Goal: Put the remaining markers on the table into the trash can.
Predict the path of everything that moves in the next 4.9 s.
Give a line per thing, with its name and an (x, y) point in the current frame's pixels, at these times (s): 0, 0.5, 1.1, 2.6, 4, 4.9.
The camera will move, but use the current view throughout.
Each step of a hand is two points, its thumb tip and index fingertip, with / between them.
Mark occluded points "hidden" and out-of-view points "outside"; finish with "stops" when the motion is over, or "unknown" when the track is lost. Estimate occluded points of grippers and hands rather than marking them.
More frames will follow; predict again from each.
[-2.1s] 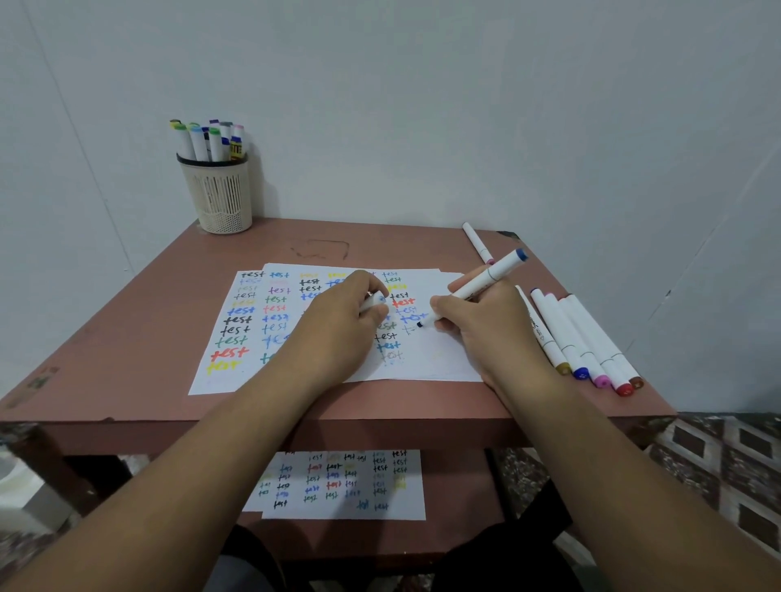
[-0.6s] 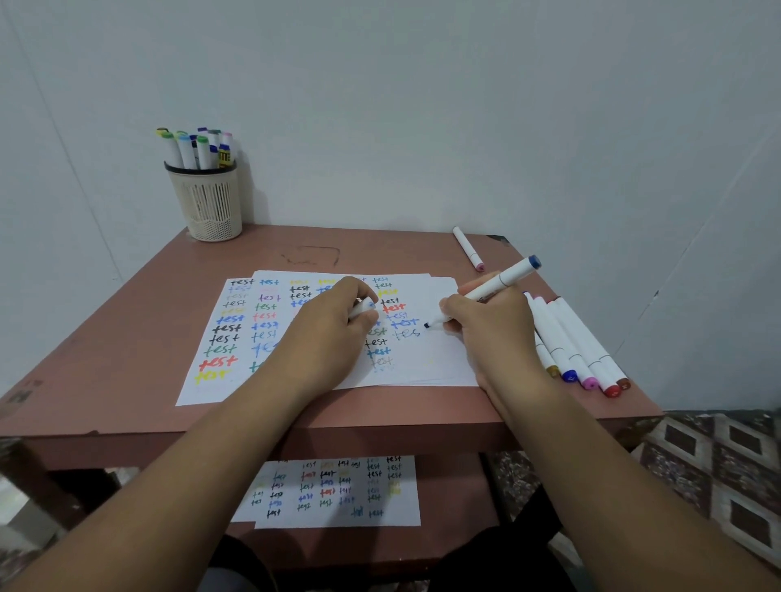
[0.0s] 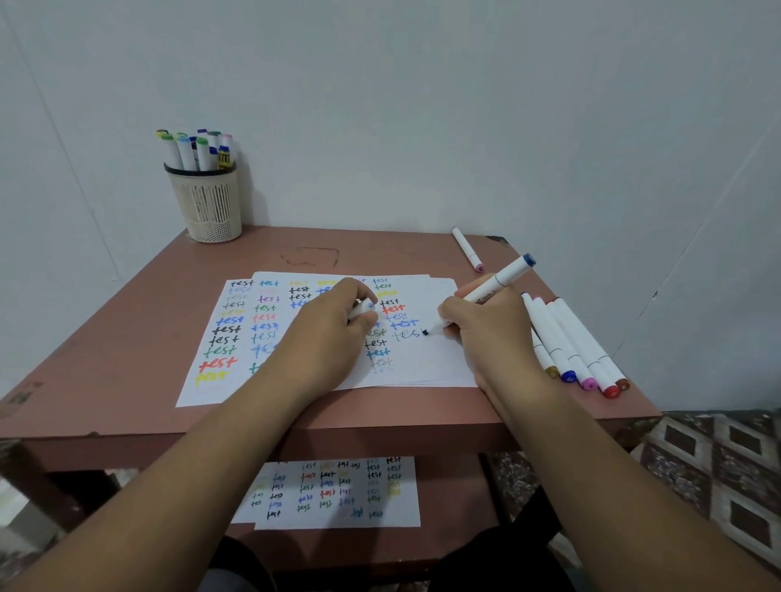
white marker with blue ends: (484, 290) (486, 290) (465, 289) (389, 170) (228, 153) (228, 153)
left hand: (371, 307)/(377, 302) (372, 309)/(378, 302) (380, 319)/(381, 312) (280, 192)/(287, 213) (240, 209)/(222, 195) (408, 277)/(396, 265)
right hand: (446, 310)/(455, 305) (448, 307)/(458, 301) (425, 296)/(436, 288) (381, 164)/(396, 151) (221, 128)/(236, 153) (469, 255)/(473, 253)

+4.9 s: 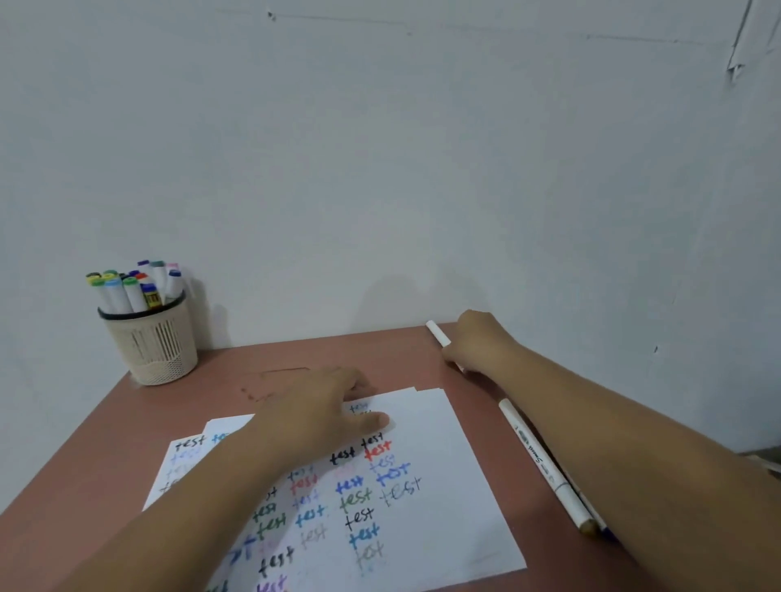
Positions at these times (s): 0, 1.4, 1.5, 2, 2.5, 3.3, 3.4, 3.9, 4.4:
white marker with pink ends: (444, 342) (454, 398) (466, 395) (455, 415) (451, 421) (456, 416) (457, 418) (461, 413) (466, 411)
left hand: (390, 410)/(374, 391) (387, 557)/(341, 410) (378, 523)/(343, 429) (321, 485)/(339, 458) (338, 487)/(356, 464) (336, 481)/(331, 457) (337, 481)/(331, 464) (341, 488)/(326, 475) (341, 489)/(324, 477)
right hand: (455, 354)/(459, 351) (415, 442)/(439, 436) (427, 438)/(444, 421) (409, 476)/(419, 482) (405, 480)/(419, 485) (411, 471)/(420, 473) (413, 476)/(424, 479) (422, 469)/(432, 470) (432, 459)/(439, 462)

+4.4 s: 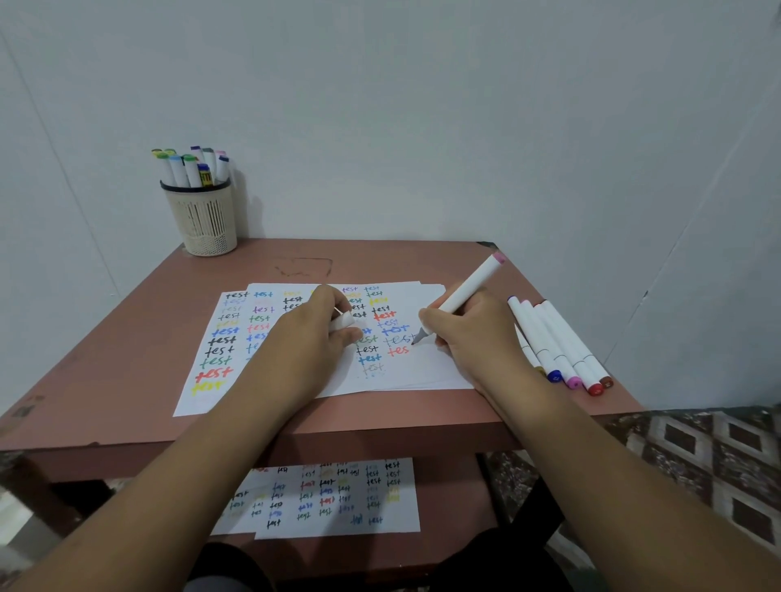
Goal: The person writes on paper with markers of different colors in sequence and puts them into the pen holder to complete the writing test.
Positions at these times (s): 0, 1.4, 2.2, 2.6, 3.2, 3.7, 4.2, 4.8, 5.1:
white marker with pink ends: (460, 295) (434, 320) (441, 291) (359, 186) (222, 133) (213, 169) hidden hidden hidden
bunch of white markers: (558, 344) (558, 344) (558, 344) (558, 344) (558, 344) (558, 344) (558, 344) (558, 344) (525, 333)
left hand: (356, 326)/(345, 315) (373, 340)/(381, 331) (349, 286)/(348, 304) (269, 224)/(262, 220) (217, 230)/(202, 218) (228, 235)/(217, 223) (322, 271)/(314, 246) (414, 319)/(400, 279) (464, 348)/(447, 305)
right hand: (427, 316)/(433, 319) (395, 334)/(394, 318) (439, 291)/(456, 275) (364, 177)/(385, 163) (226, 116)/(232, 96) (210, 149)/(212, 139) (337, 263)/(334, 249) (487, 288)/(503, 278) (514, 305)/(550, 330)

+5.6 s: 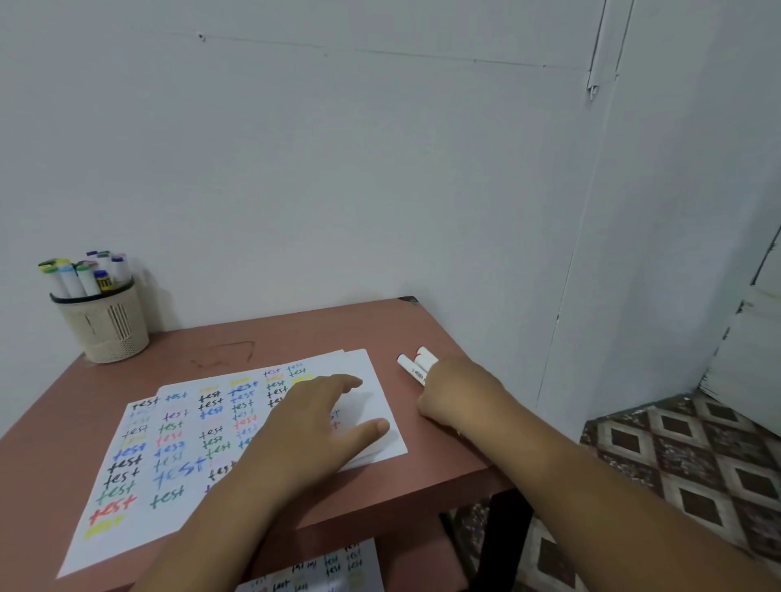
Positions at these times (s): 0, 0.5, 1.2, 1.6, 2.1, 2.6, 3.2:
bunch of white markers: (430, 376) (555, 401) outside outside outside hidden hidden
left hand: (382, 418)/(364, 373) (542, 463)/(533, 433) outside outside (660, 544)/(639, 498) (280, 411)/(257, 379) (193, 469)/(167, 424)
right hand: (437, 400)/(411, 345) (533, 423)/(550, 414) outside outside (635, 517)/(641, 480) (355, 430)/(369, 371) (316, 455)/(345, 391)

